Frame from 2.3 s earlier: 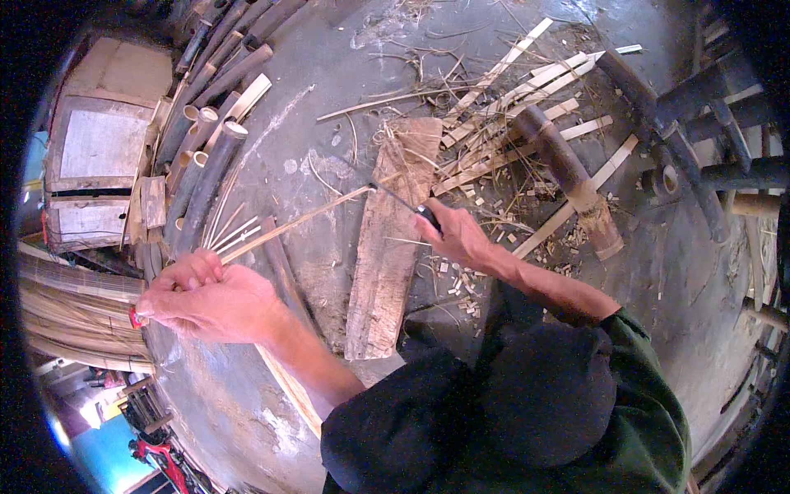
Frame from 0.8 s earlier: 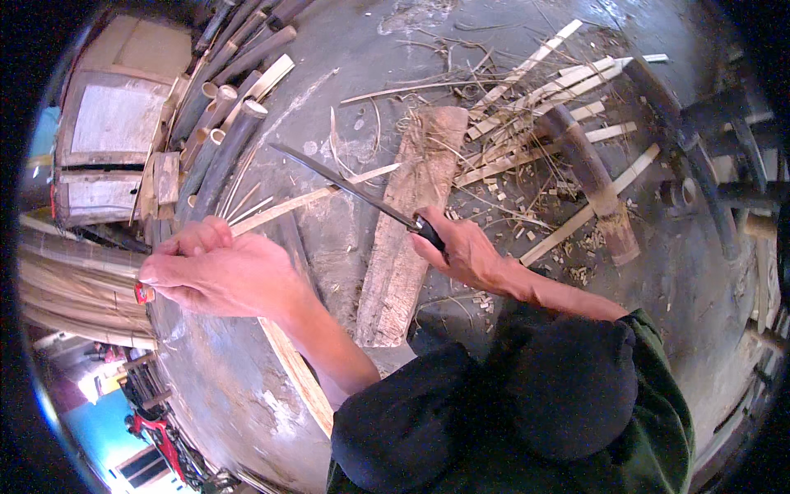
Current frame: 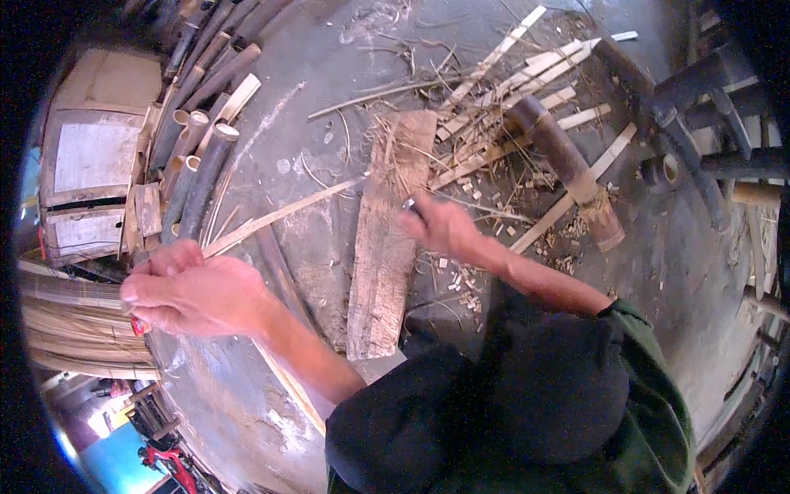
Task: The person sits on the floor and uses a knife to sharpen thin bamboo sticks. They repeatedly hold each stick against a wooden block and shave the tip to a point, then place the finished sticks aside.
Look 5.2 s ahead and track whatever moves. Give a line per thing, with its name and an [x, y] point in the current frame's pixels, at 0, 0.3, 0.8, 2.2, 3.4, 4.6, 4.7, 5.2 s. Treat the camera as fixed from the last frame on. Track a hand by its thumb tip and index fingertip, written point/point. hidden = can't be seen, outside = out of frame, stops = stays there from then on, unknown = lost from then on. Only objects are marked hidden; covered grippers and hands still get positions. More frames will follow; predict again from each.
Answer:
black-handled knife: [397, 193] [395, 175] [278, 235] [384, 188] [398, 177] [405, 172] [394, 179] [402, 174]
thin bamboo stick: [262, 222] [258, 226] [254, 240] [250, 218] [243, 220] [256, 223] [254, 225] [256, 230]
left hand: [113, 286]/[154, 275] [114, 304]/[149, 267] [124, 326]/[172, 287] [114, 286]/[157, 263] [115, 277]/[149, 263] [120, 306]/[161, 278] [125, 300]/[164, 272] [127, 306]/[153, 281]
right hand: [408, 217]/[418, 206] [420, 204]/[433, 198] [348, 273]/[350, 243] [413, 210]/[426, 206] [413, 208]/[426, 203] [420, 194]/[433, 188] [413, 201]/[425, 195] [416, 194]/[428, 188]

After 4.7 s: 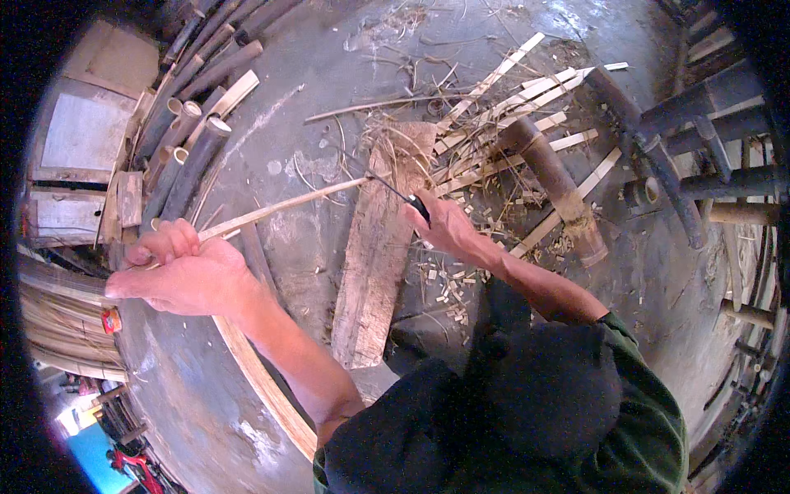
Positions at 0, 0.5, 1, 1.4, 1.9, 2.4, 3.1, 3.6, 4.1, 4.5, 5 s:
black-handled knife: [390, 188] [400, 183] [389, 178] [395, 194] [425, 189] [354, 263] [362, 268] [404, 180] [435, 143] [381, 270] [426, 154]
thin bamboo stick: [259, 215] [262, 220] [263, 226] [256, 229] [234, 209] [342, 251] [371, 268] [378, 277] [391, 288] [369, 268] [380, 284]
left hand: [105, 284]/[152, 256] [107, 291]/[138, 265] [117, 303]/[149, 274] [117, 301]/[147, 271] [284, 208]/[288, 196] [352, 278]/[361, 286] [382, 290]/[390, 282] [382, 304]/[386, 282] [396, 337]/[401, 313] [368, 285]/[367, 262] [380, 317]/[380, 295]
right hand: [409, 211]/[420, 206] [413, 204]/[424, 200] [413, 206]/[425, 203] [419, 211]/[434, 209] [433, 213]/[434, 193] [402, 249]/[396, 234] [421, 262]/[419, 248] [442, 197]/[444, 181] [451, 157]/[460, 148] [432, 263]/[429, 246] [452, 181]/[458, 162]

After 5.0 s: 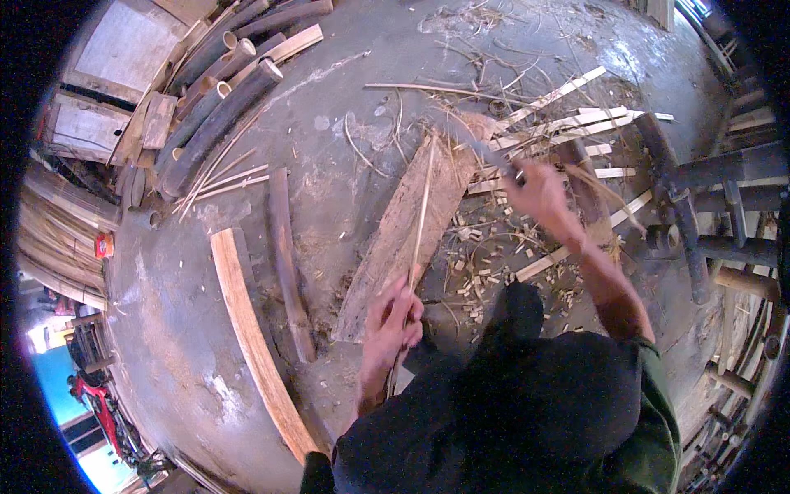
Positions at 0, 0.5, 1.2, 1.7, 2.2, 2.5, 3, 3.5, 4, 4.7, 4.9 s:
black-handled knife: [484, 148] [484, 117] [439, 179] [468, 146] [487, 108] [471, 191] [468, 189] [430, 187] [444, 195] [464, 205] [439, 193]
thin bamboo stick: [415, 259] [415, 252] [411, 245] [413, 253] [403, 250] [278, 170] [303, 146] [327, 185] [344, 184] [350, 184] [343, 188]
left hand: [409, 292]/[411, 271] [408, 294]/[419, 275] [405, 271]/[409, 248] [406, 289]/[416, 265] [393, 287]/[405, 263] [306, 173]/[307, 163] [336, 148]/[339, 143] [350, 177]/[350, 173] [353, 177]/[351, 177] [369, 175]/[364, 175] [363, 178]/[360, 179]
right hand: [503, 179]/[511, 163] [510, 153]/[521, 145] [485, 199]/[494, 190] [494, 168]/[500, 161] [508, 151]/[517, 139] [487, 233]/[491, 226] [488, 236]/[492, 212] [454, 229]/[467, 227] [461, 222]/[474, 227] [467, 229]/[477, 229] [461, 228]/[476, 226]

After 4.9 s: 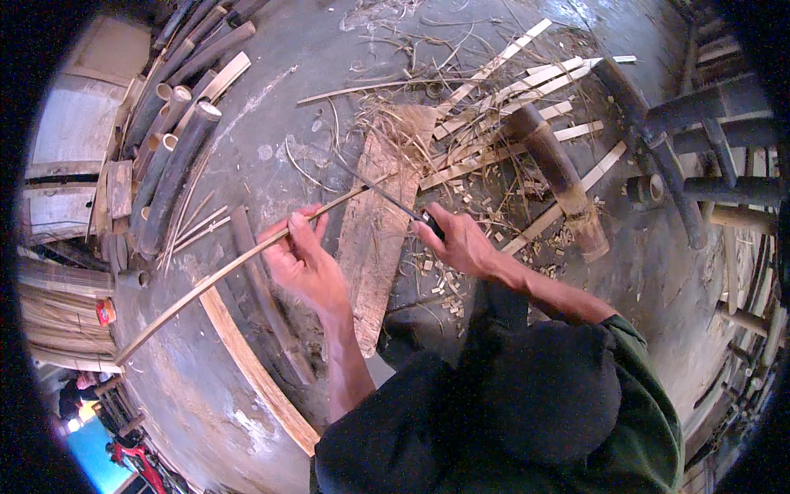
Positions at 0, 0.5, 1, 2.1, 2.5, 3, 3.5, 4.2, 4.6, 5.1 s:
black-handled knife: [390, 198] [410, 182] [420, 182] [434, 169] [439, 160] [434, 175] [430, 171] [432, 171] [420, 150] [138, 190]
thin bamboo stick: [269, 242] [275, 254] [266, 259] [255, 254] [169, 246] [169, 246] [169, 246] hidden hidden hidden
dark bamboo slat: [265, 300] [265, 300] [265, 300] [265, 300] [265, 300] [264, 282] [201, 308] [155, 329] [164, 314] [153, 356]
left hand: [295, 217]/[294, 217] [302, 232]/[299, 226] [302, 228]/[300, 222] [295, 220]/[308, 214] [234, 220]/[211, 224] [294, 304]/[269, 299] [201, 277]/[204, 276] [168, 295]/[166, 290] [177, 278]/[175, 273] [143, 300]/[137, 305]
right hand: [419, 229]/[437, 223] [429, 209]/[441, 208] [432, 210]/[445, 203] [460, 201]/[469, 192] [463, 199]/[466, 188] [456, 211]/[467, 196] [454, 213]/[462, 195] [453, 209]/[462, 192] [454, 183]/[453, 158] [232, 251]/[208, 170]

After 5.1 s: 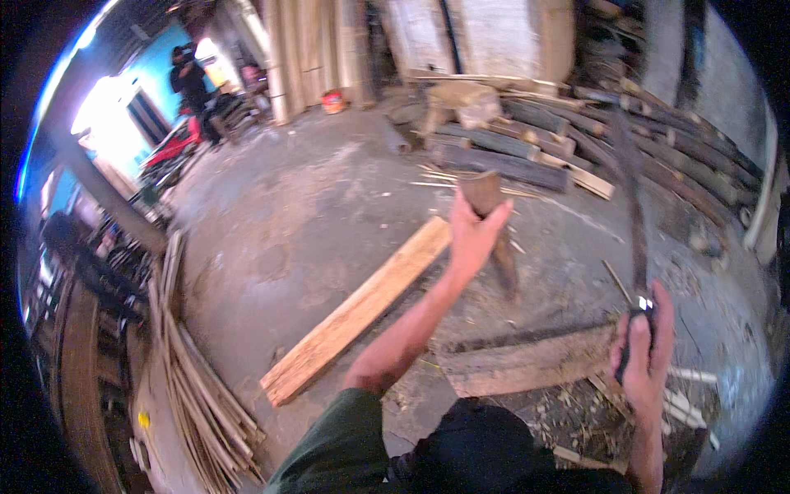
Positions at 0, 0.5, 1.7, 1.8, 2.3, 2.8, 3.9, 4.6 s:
black-handled knife: [638, 241] [581, 226] [582, 225] [593, 231] [569, 189] [564, 178] [555, 246] [560, 238]
dark bamboo slat: [494, 228] [546, 261] [580, 257] [580, 257] [580, 257] [570, 231] [564, 229] [563, 240]
left hand: [510, 205]/[488, 190] [547, 261]/[548, 248] [524, 34]/[508, 13] [592, 85]/[579, 64] [580, 150]/[572, 142] [555, 124]/[536, 139] [573, 134]/[564, 123] [594, 127]/[582, 112]
right hand: [642, 318]/[651, 284] [602, 325]/[602, 288] [597, 305]/[601, 274] [606, 283]/[602, 254] [591, 258]/[588, 227] [561, 223]/[563, 211] [549, 275]/[557, 273] [559, 267]/[568, 255]

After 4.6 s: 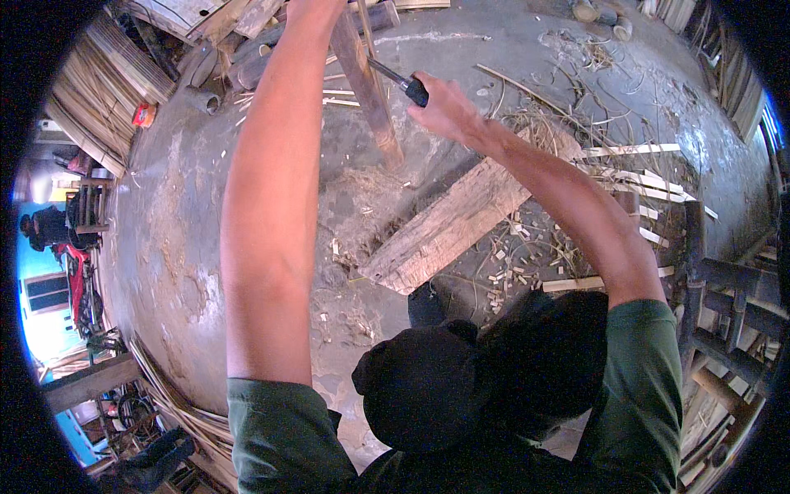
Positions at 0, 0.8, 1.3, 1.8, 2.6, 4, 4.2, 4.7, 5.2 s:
black-handled knife: [393, 75] [429, 193] [466, 58] [402, 13] [373, 35] [404, 111] [410, 142] [411, 151] [483, 215]
dark bamboo slat: [364, 80] [356, 76] [323, 59] [379, 93] [377, 103] [397, 40] [405, 53] [395, 75] [87, 157]
pale split bamboo strip: hidden [343, 126] [362, 172] stops
narrow split bamboo strip: hidden hidden hidden hidden hidden [377, 79] [382, 96] [401, 87] [297, 83]
left hand: outside outside [329, 25]/[330, 20] [395, 85]/[384, 78] [394, 95]/[385, 80] [383, 2]/[377, 9] [379, 11]/[372, 18] outside outside
right hand: [412, 105]/[417, 86] [472, 211]/[472, 196] [537, 165]/[527, 121] [527, 107]/[474, 61] [496, 137]/[462, 80] [439, 149]/[437, 116] [439, 181]/[446, 161] [463, 184]/[459, 160] [507, 255]/[511, 243]

